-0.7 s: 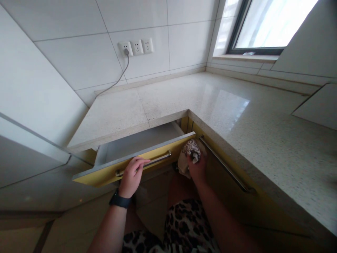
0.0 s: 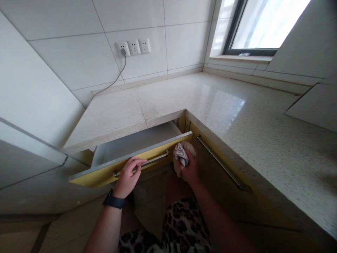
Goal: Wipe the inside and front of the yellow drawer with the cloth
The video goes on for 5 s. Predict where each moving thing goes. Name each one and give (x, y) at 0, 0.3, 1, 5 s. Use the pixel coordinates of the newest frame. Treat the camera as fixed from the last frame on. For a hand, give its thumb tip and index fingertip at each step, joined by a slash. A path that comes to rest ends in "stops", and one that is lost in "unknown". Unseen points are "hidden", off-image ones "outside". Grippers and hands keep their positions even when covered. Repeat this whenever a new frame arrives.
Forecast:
yellow drawer with metal handle: (136, 155) (136, 155) (136, 156) (131, 143)
beige patterned cloth: (182, 156) (179, 157) (182, 161) (167, 150)
left hand: (141, 165)/(147, 160) (140, 165)/(147, 161) (140, 166)/(147, 161) (138, 150)/(143, 149)
right hand: (180, 159)/(185, 149) (179, 162)/(180, 150) (179, 161)/(184, 153) (166, 147)/(171, 141)

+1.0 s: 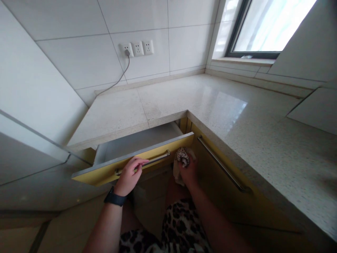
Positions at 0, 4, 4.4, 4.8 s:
yellow drawer with metal handle: (138, 155) (132, 142) (134, 143) (137, 144)
beige patterned cloth: (182, 162) (168, 150) (153, 159) (166, 155)
left hand: (142, 165)/(149, 160) (140, 150)/(145, 149) (141, 149)/(146, 149) (142, 152)/(147, 152)
right hand: (179, 161)/(185, 154) (167, 147)/(172, 141) (154, 158)/(155, 150) (165, 150)/(168, 147)

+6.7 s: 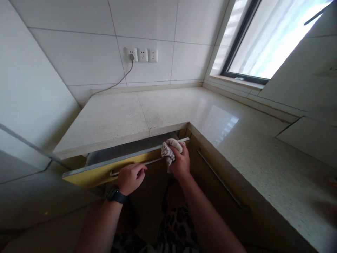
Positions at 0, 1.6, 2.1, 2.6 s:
yellow drawer with metal handle: (132, 160) (137, 170) (141, 169) (145, 168)
beige patterned cloth: (171, 151) hidden (83, 190) (131, 164)
left hand: (142, 171)/(146, 171) (145, 193)/(149, 191) unknown

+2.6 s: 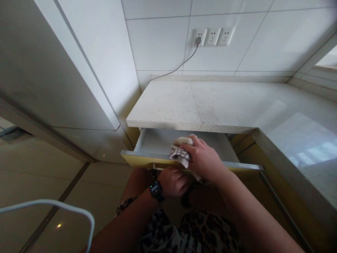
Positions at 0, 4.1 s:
yellow drawer with metal handle: (189, 160) (182, 136)
left hand: (186, 184)/(184, 182) (168, 156)/(173, 141)

